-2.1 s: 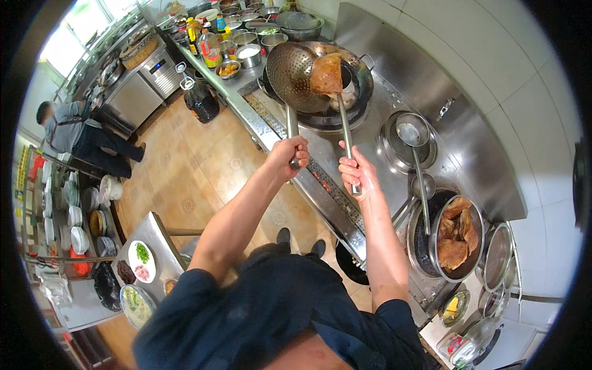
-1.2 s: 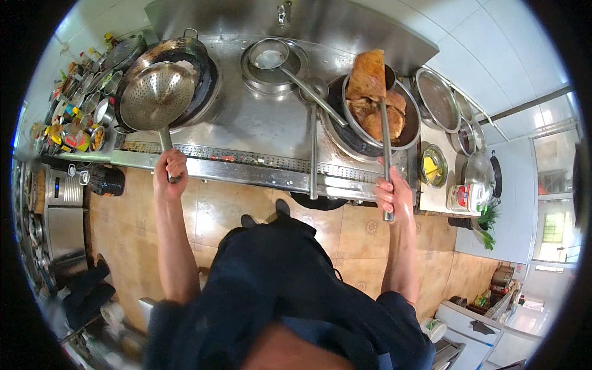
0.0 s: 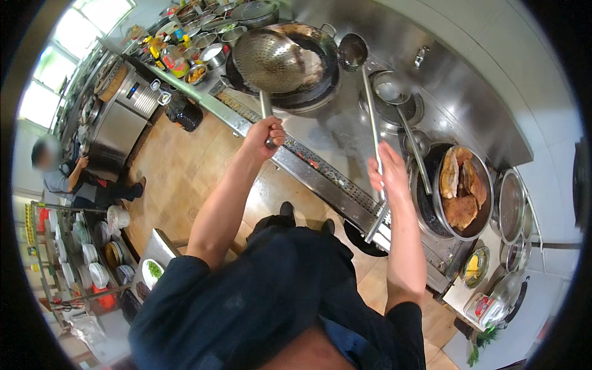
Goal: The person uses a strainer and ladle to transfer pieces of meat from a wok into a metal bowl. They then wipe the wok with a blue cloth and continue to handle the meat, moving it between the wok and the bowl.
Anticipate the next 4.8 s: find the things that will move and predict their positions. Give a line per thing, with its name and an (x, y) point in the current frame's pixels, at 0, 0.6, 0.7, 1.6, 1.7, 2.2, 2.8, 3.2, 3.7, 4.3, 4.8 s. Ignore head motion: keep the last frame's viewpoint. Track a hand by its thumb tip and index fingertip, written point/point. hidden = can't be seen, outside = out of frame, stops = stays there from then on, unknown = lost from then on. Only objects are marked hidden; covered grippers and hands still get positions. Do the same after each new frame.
perforated steel strainer: (267, 65) (265, 74) (262, 75) (289, 93) (287, 87) (279, 79) (274, 79) (278, 78) stops
long-handled steel ladle: (370, 104) (334, 77) (330, 75) (372, 92) (386, 81) (355, 91) (328, 82) (404, 143) (472, 234) (468, 238) (431, 214)
left hand: (280, 119)/(270, 125) (275, 126)/(266, 132) (276, 125)/(268, 131) (291, 113)/(283, 121) (298, 110)/(291, 116) (300, 113)/(294, 121) (298, 117)/(289, 124) (293, 114)/(289, 119) (282, 108)/(282, 116) (281, 112)/(280, 118) (284, 117)/(282, 124)
right hand: (382, 147)/(376, 144) (342, 101)/(340, 105) (338, 95)/(335, 101) (399, 112)/(379, 112) (412, 106)/(390, 103) (375, 131)/(372, 128) (347, 133)/(349, 126) (420, 190)/(402, 178) (455, 285)/(449, 271) (449, 290)/(445, 275) (426, 273)/(415, 256)

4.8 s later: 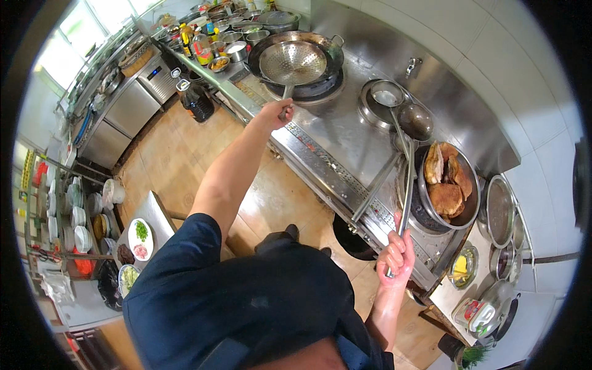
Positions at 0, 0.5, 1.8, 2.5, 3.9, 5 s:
long-handled steel ladle: (411, 174) (395, 163) (330, 104) (409, 103) (401, 172) (392, 171)
right hand: (410, 234)/(398, 216) (400, 225)/(386, 209) (354, 148)/(336, 139) (417, 97)/(415, 104) (409, 217)/(396, 204) (400, 218)/(386, 205)

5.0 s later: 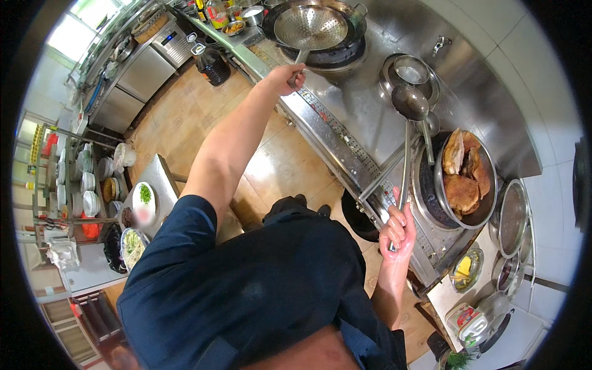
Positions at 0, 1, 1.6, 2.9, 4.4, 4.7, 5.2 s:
perforated steel strainer: (310, 31) (305, 29) (306, 29) (283, 21) (289, 2) (291, 21) (295, 30)
long-handled steel ladle: (407, 153) (378, 118) (352, 98) (351, 47) (346, 40) (337, 34) (317, 48)
small fried pork piece: hidden hidden hidden hidden (332, 20) (316, 12) (295, 33)
left hand: (303, 66)/(300, 71) (300, 69)/(307, 75) (306, 69)/(298, 70) (301, 64)/(299, 67) (300, 57)/(299, 63) (309, 58)/(306, 60) (305, 59)/(296, 61)
right hand: (410, 207)/(396, 191) (383, 172)/(369, 156) (356, 151)/(343, 135) (352, 68)/(350, 76) (359, 55)/(348, 56) (345, 54)/(339, 59) (325, 89)/(324, 93)

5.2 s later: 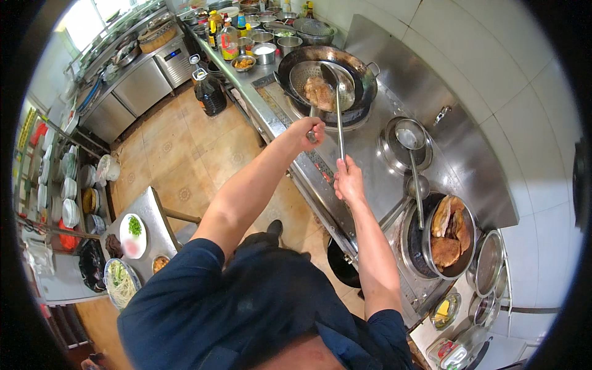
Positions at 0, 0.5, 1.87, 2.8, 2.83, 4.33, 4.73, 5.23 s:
perforated steel strainer: (319, 91) (319, 86) (318, 69) (304, 6) (297, 3) (301, 69) (309, 77) (319, 81)
long-handled steel ladle: (339, 116) (353, 117) (343, 96) (306, 102) (302, 99) (345, 102) (347, 100) (324, 87)
small fried pork piece: (319, 93) (319, 91) (324, 69) (306, 19) (301, 18) (314, 27) stops
long fried pork piece: (322, 93) (322, 93) (322, 93) (322, 93) (322, 93) (324, 90) (330, 89) (316, 79)
left hand: (323, 122)/(316, 124) (314, 129)/(306, 131) (303, 106)/(294, 106) (299, 32)/(298, 33) (295, 31)/(294, 31) (306, 104)/(300, 106) (311, 108)/(303, 110) (310, 113)/(301, 113)
right hand: (341, 159)/(338, 161) (349, 155)/(348, 155) (338, 133)/(342, 135) (302, 145)/(312, 143) (301, 144)/(311, 142) (340, 123)/(336, 128) (342, 125)/(340, 129) (321, 122)/(318, 124)

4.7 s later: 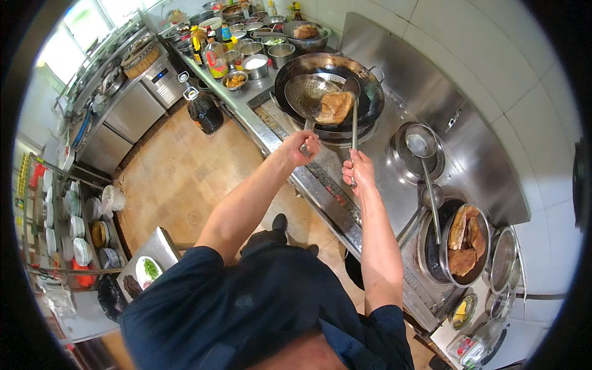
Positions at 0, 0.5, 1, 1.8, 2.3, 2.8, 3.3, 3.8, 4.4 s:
perforated steel strainer: (310, 98) (321, 102) (304, 82) (309, 58) outside (292, 10) outside (281, 14) (254, 20)
long-handled steel ladle: (355, 120) (329, 111) (340, 112) (338, 100) (329, 101) (311, 100) (318, 106) (328, 112) (325, 103)
long fried pork piece: (334, 107) (317, 98) (300, 89) (315, 70) (298, 2) (307, 27) stops
left hand: (317, 134)/(308, 137) (316, 139)/(307, 141) (289, 132)/(279, 134) (280, 97)/(272, 99) (268, 27)/(262, 27) (276, 36)/(274, 39) (276, 26)/(272, 27) (275, 35)/(269, 36) (256, 29)/(254, 30)
right hand: (353, 150)/(350, 155) (330, 152)/(327, 153) (339, 158)/(334, 156) (322, 147)/(322, 144) (296, 131)/(301, 128) (275, 124)/(281, 124) (279, 133)/(279, 135) (285, 145)/(290, 146) (283, 130)/(290, 133)

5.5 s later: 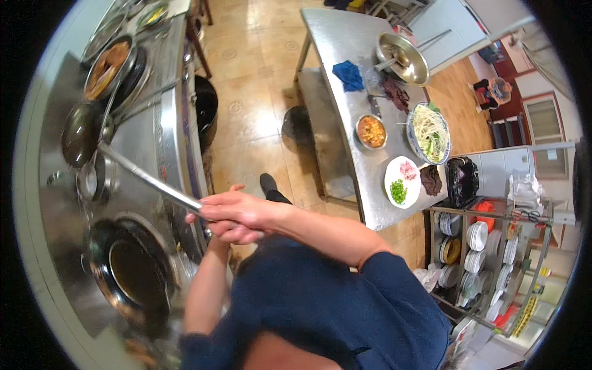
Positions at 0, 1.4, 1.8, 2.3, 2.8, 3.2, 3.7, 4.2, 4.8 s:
long-handled steel ladle: (130, 165) (104, 144) (80, 236) (87, 244) (85, 192) (98, 127) (94, 101) (250, 26) (341, 32)
blue cloth: (349, 75) (178, 279) (148, 320) (152, 311) (135, 279) (130, 219) (127, 170) (189, 107) (222, 110)
large black wok: (130, 273) (130, 273) (132, 278) (133, 275) (125, 235) (132, 175) (130, 156) (130, 141) (130, 141)
left hand: (249, 209)/(245, 195) (206, 277)/(205, 265) (172, 304)/(172, 297) (183, 298)/(176, 294) (176, 271)/(173, 265) (176, 214)/(174, 209) (167, 183)/(166, 182) (220, 145)/(228, 146) (220, 136)/(224, 136)
right hand: (205, 210)/(194, 221) (141, 119)/(142, 137) (87, 220)/(95, 230) (96, 227)/(103, 233) (100, 175)/(107, 183) (119, 113)/(126, 121) (126, 98)/(139, 108) (274, 55)/(272, 65) (351, 59)/(343, 61)

